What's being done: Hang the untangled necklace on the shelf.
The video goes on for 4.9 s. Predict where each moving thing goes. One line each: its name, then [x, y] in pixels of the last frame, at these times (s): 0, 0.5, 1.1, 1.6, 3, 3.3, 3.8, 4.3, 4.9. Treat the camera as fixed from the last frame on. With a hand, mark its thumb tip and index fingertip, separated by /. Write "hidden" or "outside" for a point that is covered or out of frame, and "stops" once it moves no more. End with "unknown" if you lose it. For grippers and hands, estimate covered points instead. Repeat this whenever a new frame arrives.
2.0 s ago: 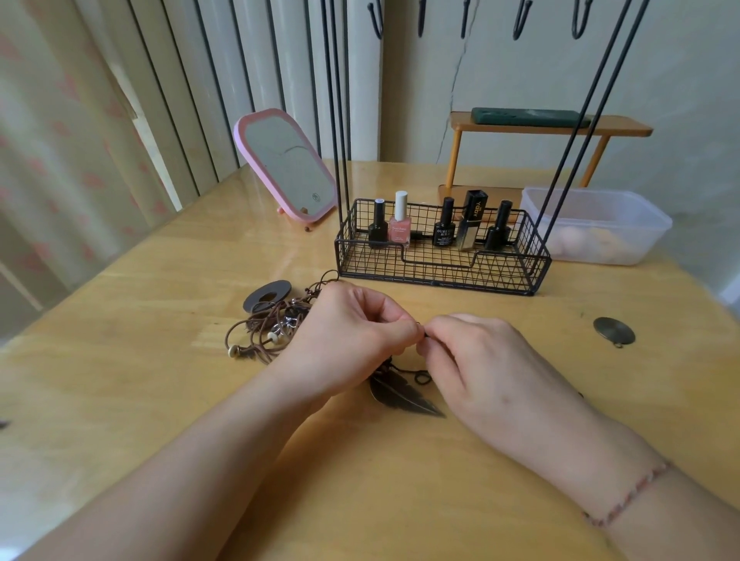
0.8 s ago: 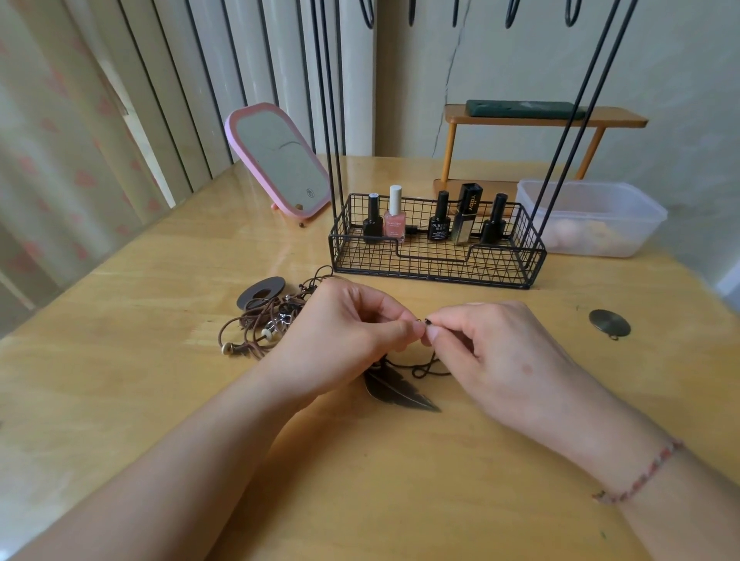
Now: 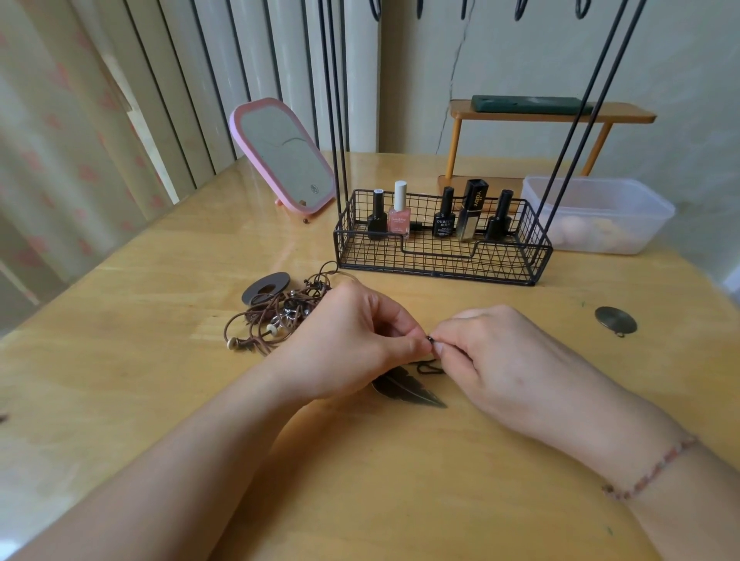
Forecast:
dark cord necklace with dark pendant: [430, 359] [458, 336] [424, 298] [539, 237] [446, 274] stops
tangled bunch of cord necklaces: [280, 315] [280, 315] [280, 315] [280, 315] [355, 333] [344, 334] [385, 366] [398, 364] [411, 368]
left hand: [433, 344]/[431, 353] [432, 295]/[433, 297] [423, 271]/[424, 276] [347, 99]/[346, 107] [388, 310]/[376, 308] [397, 315]/[401, 309] [411, 331]/[429, 344] [418, 323]/[423, 322] [419, 267]/[434, 251]
right hand: [431, 340]/[454, 371] [438, 274]/[413, 307] [412, 317]/[391, 302] [529, 254]/[507, 253] [406, 332]/[397, 294] [494, 278]/[494, 317] [491, 268]/[490, 276] [472, 301]/[468, 308] [424, 345]/[421, 344]

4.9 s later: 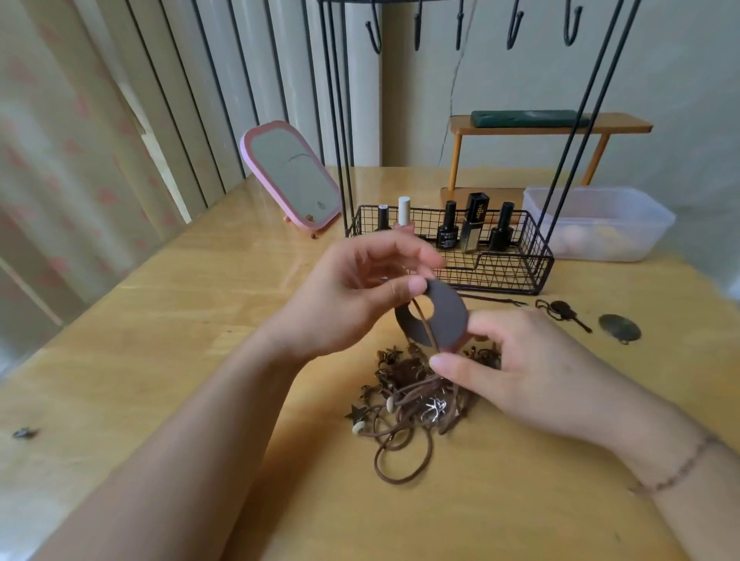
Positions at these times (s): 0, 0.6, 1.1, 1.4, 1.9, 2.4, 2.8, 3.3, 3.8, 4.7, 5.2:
tangled bunch of cord necklaces: [416, 382] [528, 404] [415, 372] [421, 375] [433, 380] [398, 372] [383, 361] [394, 368] [468, 363] [440, 338] [444, 355]
left hand: [423, 283]/[436, 268] [393, 358]/[427, 345] [293, 302]/[317, 321] [340, 288]/[361, 278] [423, 354]/[430, 349] [395, 331]/[403, 332] [388, 276]/[397, 277] [361, 281]/[352, 283] [452, 339]/[470, 319] [420, 286]/[411, 279] [433, 305]/[422, 288]
right hand: [430, 358]/[427, 356] [544, 362]/[557, 384] [475, 395]/[504, 389] [500, 469]/[512, 426] [569, 348]/[516, 335] [422, 547]/[383, 484] [404, 349]/[398, 339] [449, 348]/[435, 324] [566, 257]/[563, 238] [480, 321]/[501, 348] [466, 320]/[460, 290]

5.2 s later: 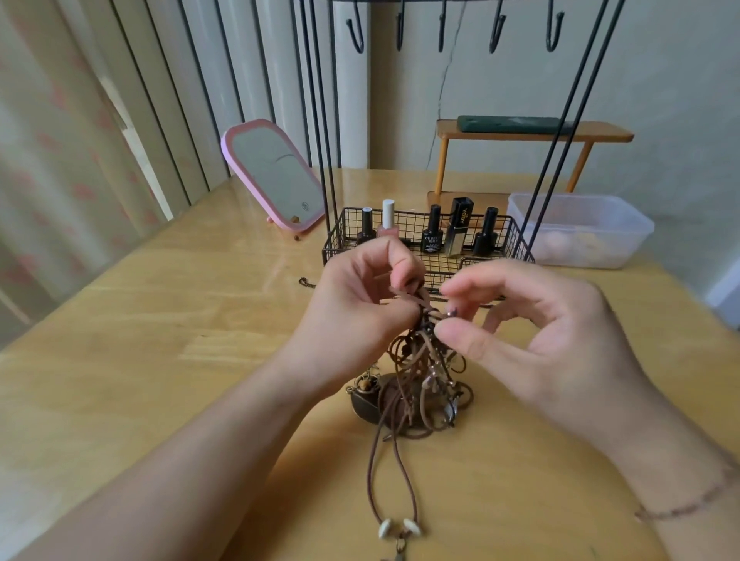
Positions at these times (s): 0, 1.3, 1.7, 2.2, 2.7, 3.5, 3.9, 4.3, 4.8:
tangled bunch of cord necklaces: [419, 364] [414, 343] [428, 344] [431, 344] [428, 354] [456, 365] [466, 379] [454, 370] [446, 367]
left hand: [412, 311]/[400, 293] [399, 270]/[397, 301] [423, 270]/[428, 287] [433, 279]/[440, 277] [443, 312]/[449, 287] [477, 300]/[456, 312] [498, 338]/[490, 312] [465, 326]/[467, 331] [448, 312]/[441, 295]
right hand: [442, 328]/[437, 296] [500, 342]/[511, 350] [465, 302]/[458, 292] [460, 306]/[458, 304] [489, 289]/[474, 306] [509, 258]/[499, 274] [496, 273]/[484, 280] [506, 257]/[498, 267] [501, 266]/[492, 269]

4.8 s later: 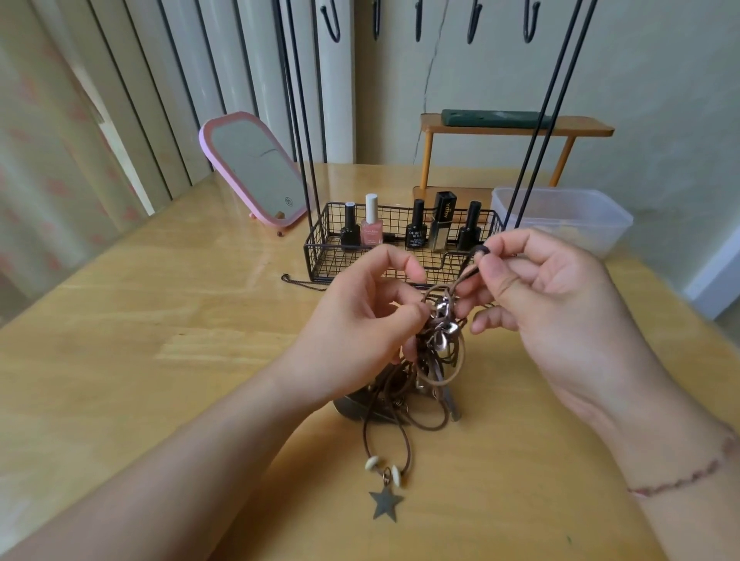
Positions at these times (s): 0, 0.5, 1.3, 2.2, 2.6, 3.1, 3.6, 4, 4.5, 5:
tangled bunch of cord necklaces: [425, 361] [423, 367] [433, 368] [429, 366] [429, 372] [431, 366] [439, 369] [466, 381] [412, 368] [395, 353]
left hand: [427, 305]/[420, 288] [447, 303]/[438, 317] [438, 312]/[441, 324] [434, 307]/[447, 287] [441, 324]/[424, 311] [435, 310]/[424, 309] [381, 367]/[370, 373] [503, 362]/[489, 323] [445, 312]/[432, 308] [398, 280]/[384, 278]
right hand: [479, 259]/[470, 261] [469, 263]/[464, 260] [448, 300]/[445, 289] [458, 279]/[458, 290] [447, 289]/[439, 274] [441, 285]/[445, 269] [601, 200]/[616, 192] [569, 209]/[577, 189] unknown

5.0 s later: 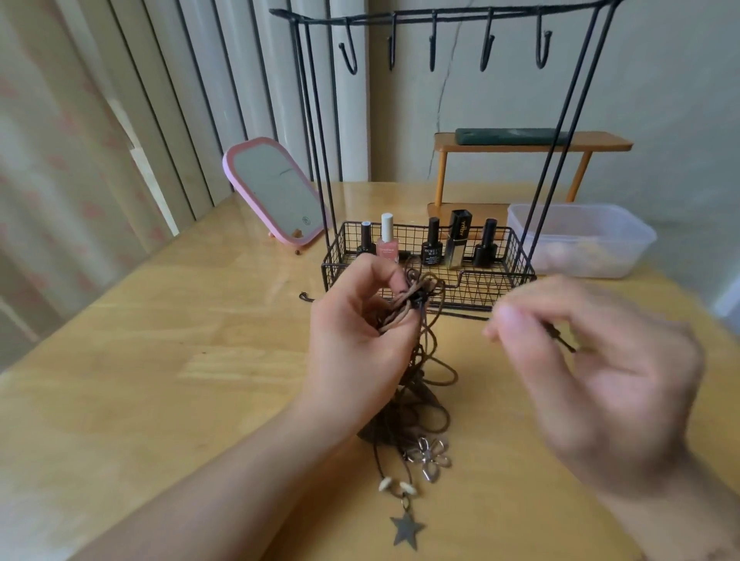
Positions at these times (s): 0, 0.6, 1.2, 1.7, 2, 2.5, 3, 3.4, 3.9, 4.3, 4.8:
tangled bunch of cord necklaces: [414, 376] [417, 383] [413, 382] [405, 380] [382, 381] [388, 388] [420, 382] [415, 376] [414, 373] [419, 379] [422, 391]
left hand: [416, 301]/[401, 301] [421, 319]/[420, 304] [442, 307]/[446, 294] [355, 256]/[356, 278] [322, 260]/[301, 286] [349, 271]/[354, 254] [446, 322]/[439, 339] [426, 297]/[463, 331] [429, 303]/[448, 305] [435, 303]/[442, 286] [435, 312]/[443, 314]
right hand: [488, 315]/[480, 339] [434, 327]/[438, 343] [457, 318]/[452, 327] [475, 324]/[498, 340] [542, 287]/[557, 324] [576, 278]/[514, 286] [660, 229]/[649, 261] [496, 289]/[516, 331] [462, 314]/[443, 316] [443, 336]/[441, 333] [454, 314]/[454, 312]

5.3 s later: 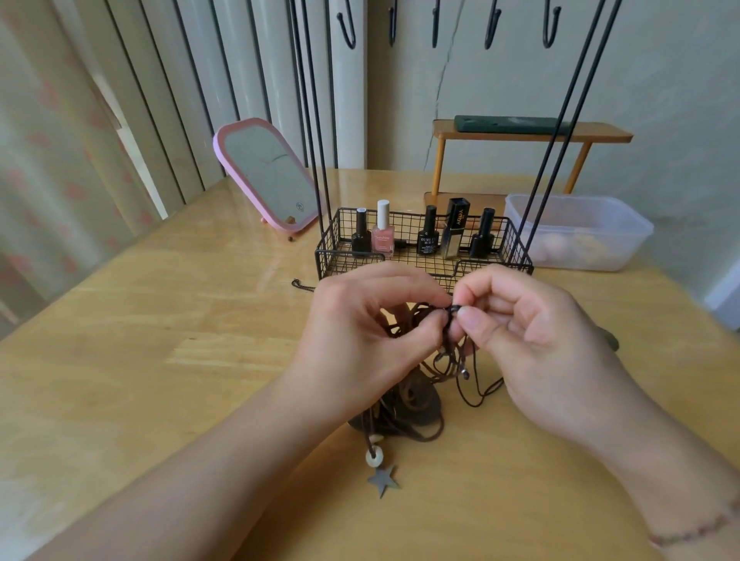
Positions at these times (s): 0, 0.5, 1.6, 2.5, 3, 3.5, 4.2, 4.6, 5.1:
tangled bunch of cord necklaces: [414, 382] [407, 387] [419, 387] [416, 385] [443, 403] [455, 385] [424, 397] [426, 405] [437, 400]
left hand: [440, 312]/[448, 302] [424, 307]/[427, 306] [435, 316]/[438, 302] [430, 331]/[434, 321] [453, 346]/[483, 357] [473, 392]/[470, 378] [465, 353]/[448, 340] [472, 376]/[463, 355] [463, 352]/[486, 346]
right hand: [451, 307]/[446, 312] [459, 307]/[451, 317] [451, 320]/[432, 339] [606, 209]/[576, 240] [603, 212]/[604, 223] [612, 212]/[613, 221] [478, 327]/[464, 236] [471, 303]/[480, 238] [469, 292]/[494, 244]

